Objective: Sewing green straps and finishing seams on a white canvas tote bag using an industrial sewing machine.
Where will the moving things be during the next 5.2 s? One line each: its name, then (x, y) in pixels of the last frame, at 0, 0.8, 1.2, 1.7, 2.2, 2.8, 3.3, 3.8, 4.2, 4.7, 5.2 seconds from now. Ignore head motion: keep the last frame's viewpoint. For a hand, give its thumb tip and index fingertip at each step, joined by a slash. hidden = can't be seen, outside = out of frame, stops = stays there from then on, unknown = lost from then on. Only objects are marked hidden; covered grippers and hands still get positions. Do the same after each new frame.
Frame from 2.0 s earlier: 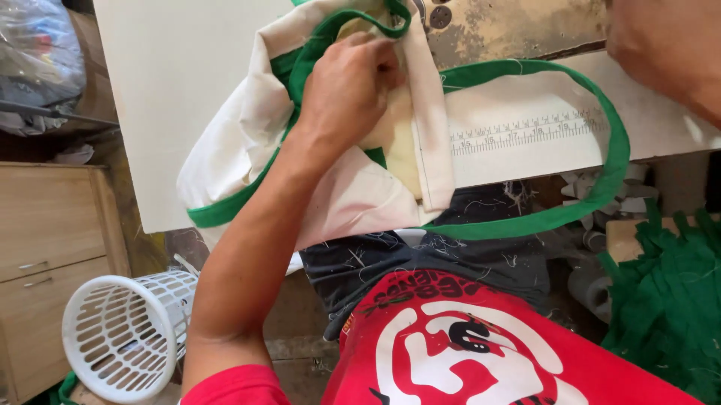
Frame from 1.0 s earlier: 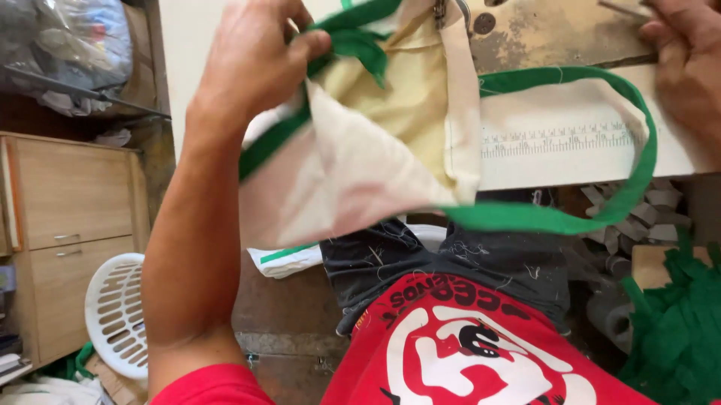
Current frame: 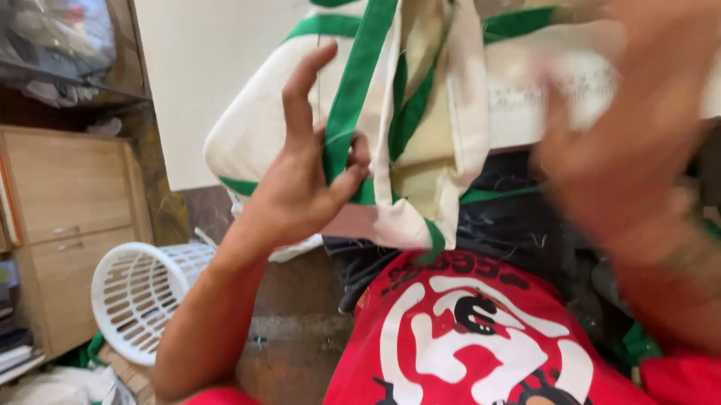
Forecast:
white canvas tote bag with green straps: (349, 129) (349, 128) (352, 129) (351, 120) (358, 141) (354, 148) (359, 150) (360, 131) (363, 118) (342, 100) (333, 88)
left hand: (353, 163)/(344, 62) (379, 115)/(382, 109) (403, 93)/(366, 110) (429, 102)/(444, 46) (441, 206)/(419, 188) (444, 244)/(443, 249) (447, 239)/(432, 254) (429, 83)/(433, 40) (453, 78)/(452, 5) (441, 81)/(439, 5) (447, 79)/outside

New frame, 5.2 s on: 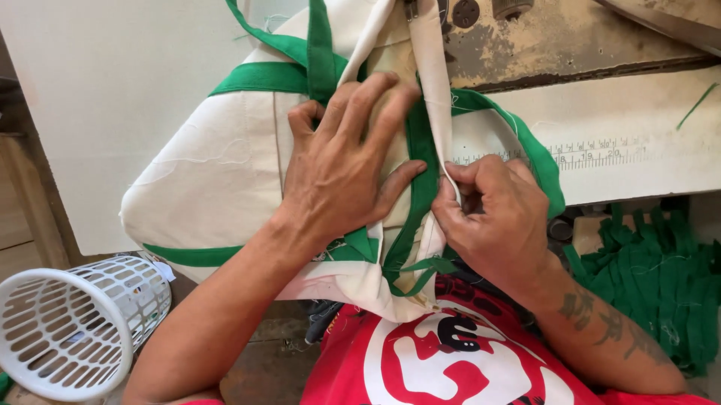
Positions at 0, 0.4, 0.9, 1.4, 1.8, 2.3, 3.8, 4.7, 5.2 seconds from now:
white canvas tote bag with green straps: (293, 169) (299, 171) (305, 167) (297, 169) (277, 172) (277, 169) (295, 167) (289, 165) (283, 158)
left hand: (422, 161)/(406, 83) (427, 158)/(415, 93) (424, 159)/(417, 92) (425, 163)/(422, 92) (413, 167)/(401, 92) (408, 169)/(406, 98) (420, 139)/(406, 57) (412, 144)/(405, 76) (405, 142)/(397, 70)
right hand: (444, 178)/(457, 181) (441, 176)/(453, 182) (434, 205)/(433, 174) (592, 78)/(586, 73) (413, 165)/(415, 93) (416, 172)/(415, 78) (438, 221)/(449, 241) (428, 120)/(421, 78) (424, 128)/(412, 74)

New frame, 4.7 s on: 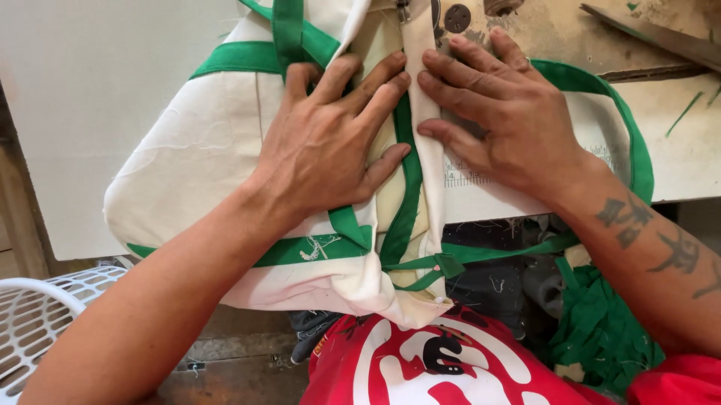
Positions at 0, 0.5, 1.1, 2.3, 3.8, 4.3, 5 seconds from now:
white canvas tote bag with green straps: (282, 163) (275, 156) (275, 152) (296, 157) (289, 156) (284, 152) (268, 144)
left hand: (409, 142)/(402, 73) (402, 141)/(394, 67) (411, 144)/(395, 71) (446, 211)/(439, 211) (420, 135)/(403, 51) (419, 150)/(414, 73) (399, 117)/(400, 44)
right hand: (425, 120)/(418, 76) (421, 128)/(409, 71) (423, 130)/(408, 70) (440, 243)/(468, 228) (418, 166)/(413, 73) (405, 188)/(406, 94) (403, 157)/(397, 66)

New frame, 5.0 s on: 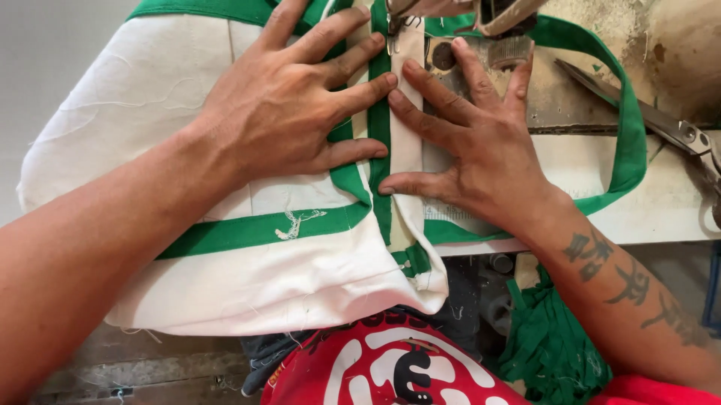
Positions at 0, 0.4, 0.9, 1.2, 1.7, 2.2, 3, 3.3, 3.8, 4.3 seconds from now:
white canvas tote bag with green straps: (242, 163) (251, 184) (272, 186) (272, 191) (269, 192) (261, 199) (256, 167) (250, 165) (250, 158) (223, 112)
left hand: (386, 149)/(392, 75) (407, 337)/(400, 330) (355, 243)/(367, 240) (398, 239)/(386, 248) (398, 236)/(386, 246) (400, 254)/(397, 255) (403, 217)/(408, 153) (404, 191)/(394, 122) (398, 192)/(383, 142) (383, 142)/(387, 83)
right hand: (385, 188)/(387, 97) (457, 252)/(470, 239) (427, 267)/(432, 276) (413, 275)/(439, 268) (409, 284)/(420, 278) (414, 290)/(418, 286) (404, 204)/(400, 132) (404, 205)/(405, 125) (401, 201)/(400, 135) (397, 155)/(394, 89)

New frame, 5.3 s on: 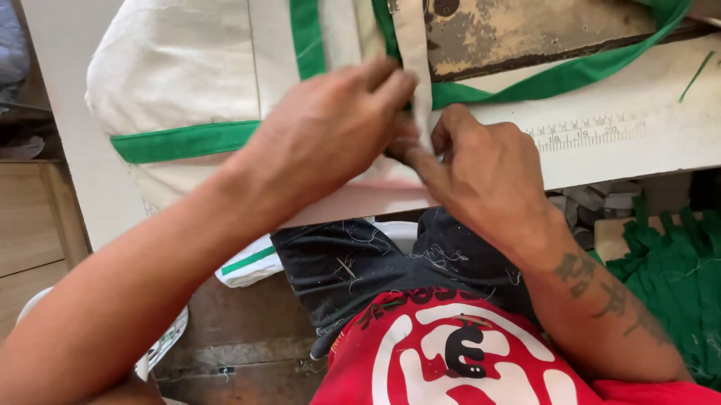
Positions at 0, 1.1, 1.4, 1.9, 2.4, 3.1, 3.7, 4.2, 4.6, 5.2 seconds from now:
white canvas tote bag with green straps: (259, 90) (255, 96) (253, 103) (251, 99) (244, 104) (245, 106) (232, 52) (224, 27) (195, 21) (188, 71)
left hand: (409, 110)/(390, 106) (385, 148)/(397, 100) (377, 147)/(398, 107) (379, 148)/(411, 108) (387, 140)/(406, 104) (378, 134)/(395, 104) (369, 74)/(388, 45) (364, 43)/(387, 14) (338, 112)/(333, 48) (441, 173)/(433, 154)
right hand: (400, 150)/(446, 145) (417, 168)/(431, 177) (429, 166)/(442, 168) (433, 145)/(425, 136) (417, 150)/(405, 96) (417, 140)/(404, 93) (411, 86)/(400, 40) (411, 57)/outside (406, 45)/outside (412, 165)/(404, 123)

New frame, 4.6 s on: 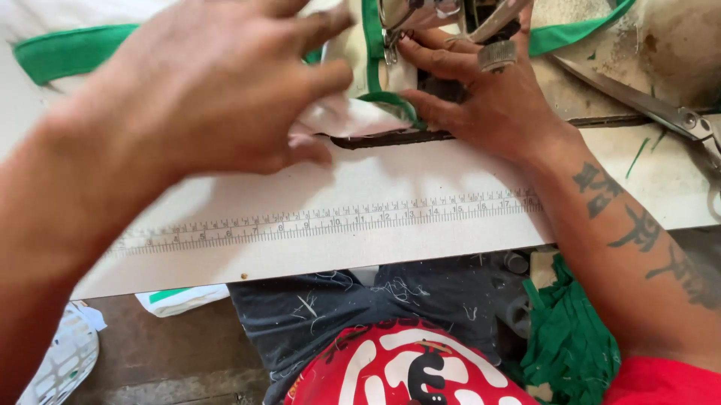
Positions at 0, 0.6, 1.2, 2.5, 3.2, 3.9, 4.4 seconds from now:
white canvas tote bag with green straps: (169, 39) (177, 116) (193, 115) (203, 115) (195, 131) (206, 126) (195, 94)
left hand: (339, 165)/(337, 95) (456, 247)/(449, 227) (385, 158)/(384, 123) (391, 163)/(414, 109) (380, 178)/(402, 107) (369, 171)/(401, 114) (378, 146)/(400, 84)
right hand: (404, 96)/(403, 44) (414, 226)/(408, 182) (436, 219)/(407, 190) (441, 230)/(411, 197) (403, 181)/(402, 113) (393, 166)/(395, 100) (397, 128)/(397, 61)

